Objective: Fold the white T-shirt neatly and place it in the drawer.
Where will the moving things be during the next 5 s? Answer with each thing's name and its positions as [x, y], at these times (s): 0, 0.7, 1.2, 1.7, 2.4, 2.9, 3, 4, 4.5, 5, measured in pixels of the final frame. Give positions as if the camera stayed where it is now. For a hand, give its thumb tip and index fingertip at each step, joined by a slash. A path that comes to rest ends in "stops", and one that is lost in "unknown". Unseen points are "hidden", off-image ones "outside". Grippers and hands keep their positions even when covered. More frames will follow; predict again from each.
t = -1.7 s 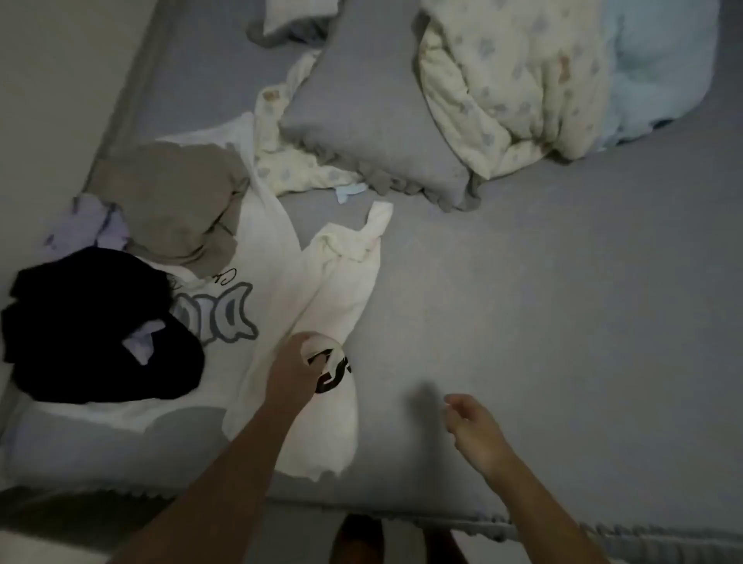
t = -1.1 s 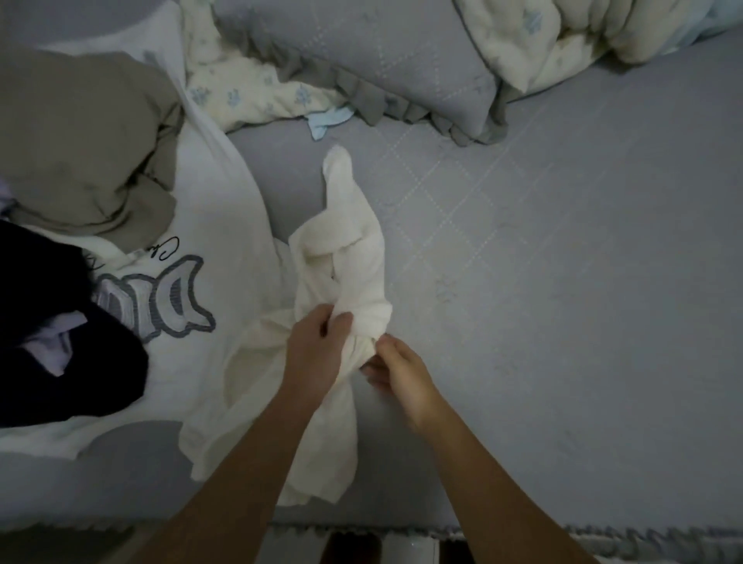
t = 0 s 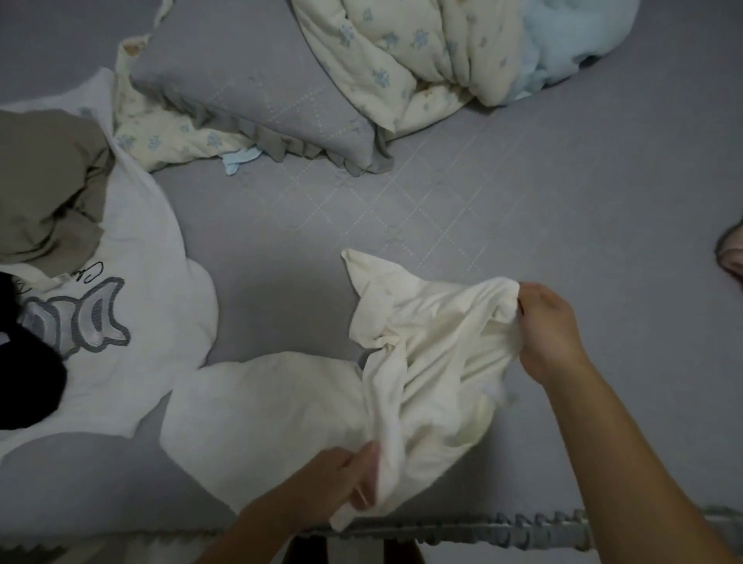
cream-white T-shirt with black and red logo: [383, 384] [399, 391] [376, 387] [395, 342] [388, 324] [371, 319] [368, 325] [376, 349] [378, 338] [386, 327]
left hand: [376, 447]/[371, 503] [377, 298]/[372, 300] [334, 306]/[328, 297] [353, 198]/[351, 203] [302, 340]/[279, 318] [292, 386]/[310, 395] [257, 381]/[296, 388] [246, 466]/[249, 460] [214, 287]/[200, 297] [266, 247]/[260, 228]
right hand: [516, 297]/[502, 295] [503, 381]/[502, 380] [494, 325]/[504, 317] [512, 300]/[519, 309] [458, 360]/[466, 348] [374, 444]/[383, 424] [383, 441]/[398, 428] [449, 457]/[459, 467] [518, 335]/[515, 339] [533, 287]/[548, 274]

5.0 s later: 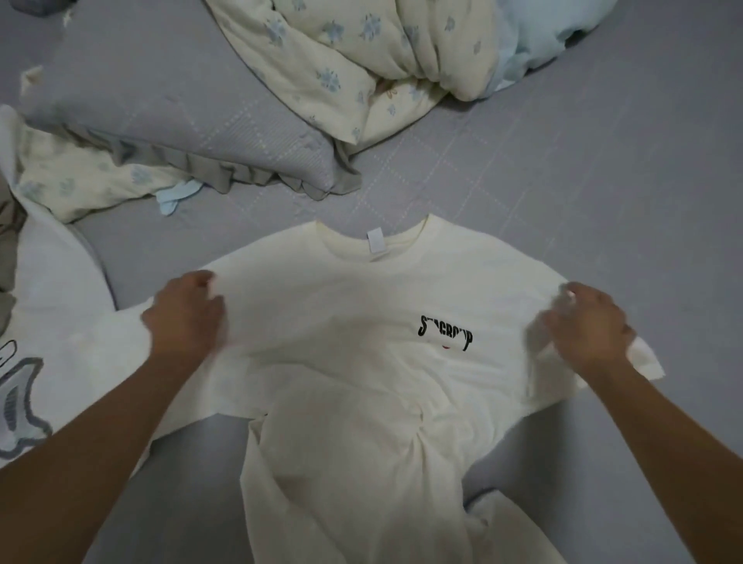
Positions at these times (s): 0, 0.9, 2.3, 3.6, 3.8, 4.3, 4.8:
cream-white T-shirt with black and red logo: [371, 384] [377, 333] [380, 435] [357, 420] [356, 411] [365, 410] [384, 423]
left hand: [214, 299]/[205, 276] [325, 283]/[316, 246] [287, 538]/[237, 521] [158, 331]/[164, 347] [159, 326]/[159, 328] [299, 399]/[308, 360] [298, 393]/[290, 394]
right hand: [546, 313]/[562, 294] [457, 266]/[493, 232] [530, 560]/[536, 558] [425, 437]/[452, 416] [354, 435]/[379, 409] [373, 437]/[392, 396] [542, 383]/[557, 383]

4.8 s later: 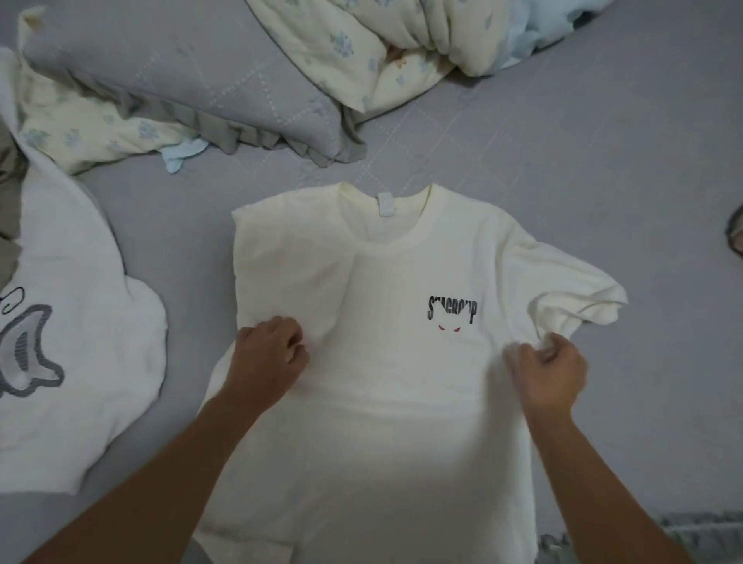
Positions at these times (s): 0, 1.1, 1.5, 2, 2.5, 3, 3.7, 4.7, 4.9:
cream-white T-shirt with black and red logo: [377, 378] [398, 375] [388, 380] [382, 381] [376, 371] [372, 361] [373, 357] [384, 338] [376, 343]
left hand: [300, 347]/[292, 348] [378, 302]/[389, 307] [362, 308]/[363, 316] [363, 318]/[362, 327] [279, 221]/[263, 217] [269, 223]/[250, 211] [277, 202]/[271, 199] [259, 442]/[215, 440] [234, 527]/[205, 527]
right hand: [522, 348]/[535, 350] [441, 358]/[435, 338] [488, 354]/[501, 350] [496, 376]/[498, 382] [474, 234]/[479, 238] [496, 233]/[500, 243] [490, 227]/[491, 231] [502, 369]/[502, 381] [496, 444]/[502, 448]

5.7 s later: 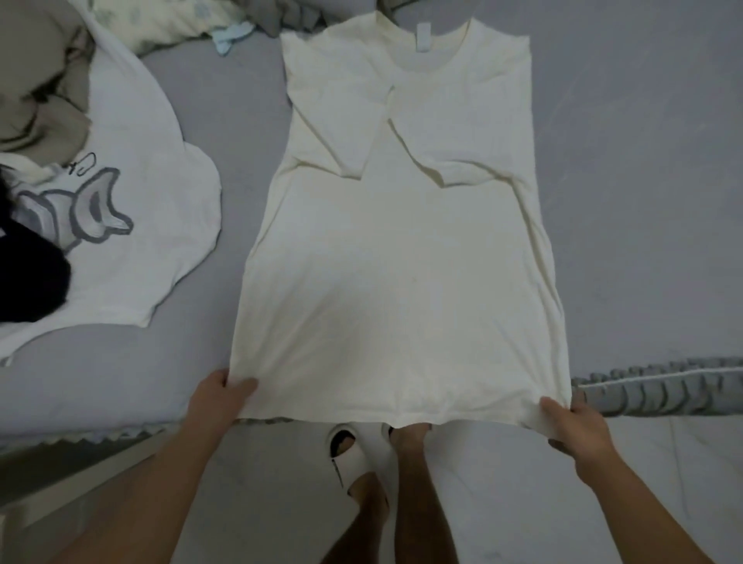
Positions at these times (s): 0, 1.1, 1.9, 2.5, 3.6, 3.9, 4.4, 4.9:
cream-white T-shirt with black and red logo: [406, 233] [415, 145] [409, 125] [410, 148] [413, 223] [415, 214] [421, 226] [427, 226]
left hand: [255, 382]/[241, 378] [231, 126]/[236, 129] [278, 66]/[263, 94] [300, 190]/[295, 204] [316, 172]/[307, 145] [383, 235]/[379, 201] [312, 261]/[310, 232] [344, 174]/[326, 152]
right hand: [542, 403]/[547, 406] [578, 198]/[573, 179] [549, 102]/[550, 126] [544, 212]/[542, 213] [498, 184]/[520, 152] [401, 238]/[412, 199] [552, 245]/[581, 216] [553, 282]/[553, 296]

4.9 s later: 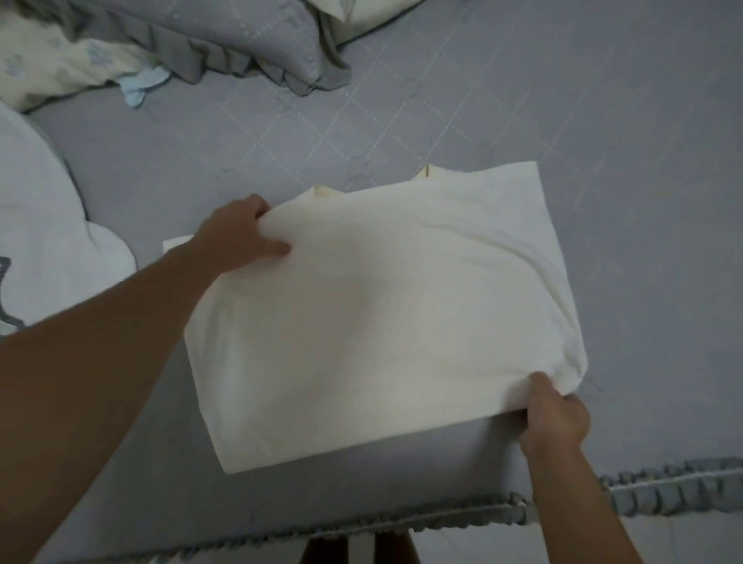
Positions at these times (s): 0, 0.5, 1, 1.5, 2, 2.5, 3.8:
cream-white T-shirt with black and red logo: [389, 308] [404, 319] [406, 326] [406, 354] [424, 318] [442, 278] [436, 256]
left hand: [288, 249]/[268, 220] [291, 394]/[282, 393] [275, 427]/[270, 420] [264, 465]/[267, 451] [231, 463]/[281, 409] [305, 311]/[308, 301] [360, 177]/[334, 173]
right hand: [534, 374]/[536, 384] [529, 315]/[525, 331] [464, 505]/[463, 501] [489, 547]/[507, 540] [529, 516]/[520, 464] [549, 349]/[548, 350] [553, 251]/[557, 259]

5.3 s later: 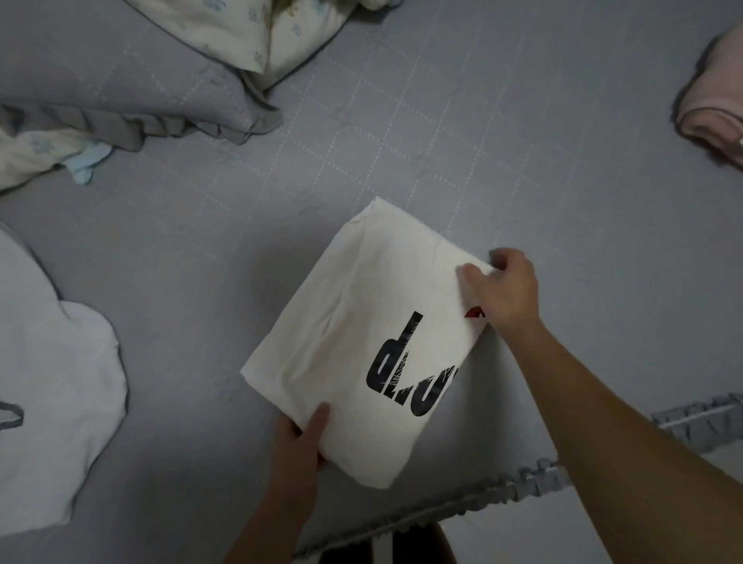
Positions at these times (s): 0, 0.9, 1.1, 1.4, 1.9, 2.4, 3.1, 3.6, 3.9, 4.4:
cream-white T-shirt with black and red logo: [374, 343] [373, 389] [472, 481] hidden hidden hidden [467, 367] [382, 326] [386, 341] [385, 344]
left hand: [329, 407]/[323, 395] [245, 367]/[250, 395] [269, 375]/[286, 387] unknown
right hand: [463, 265]/[484, 259] [504, 339]/[499, 349] outside unknown

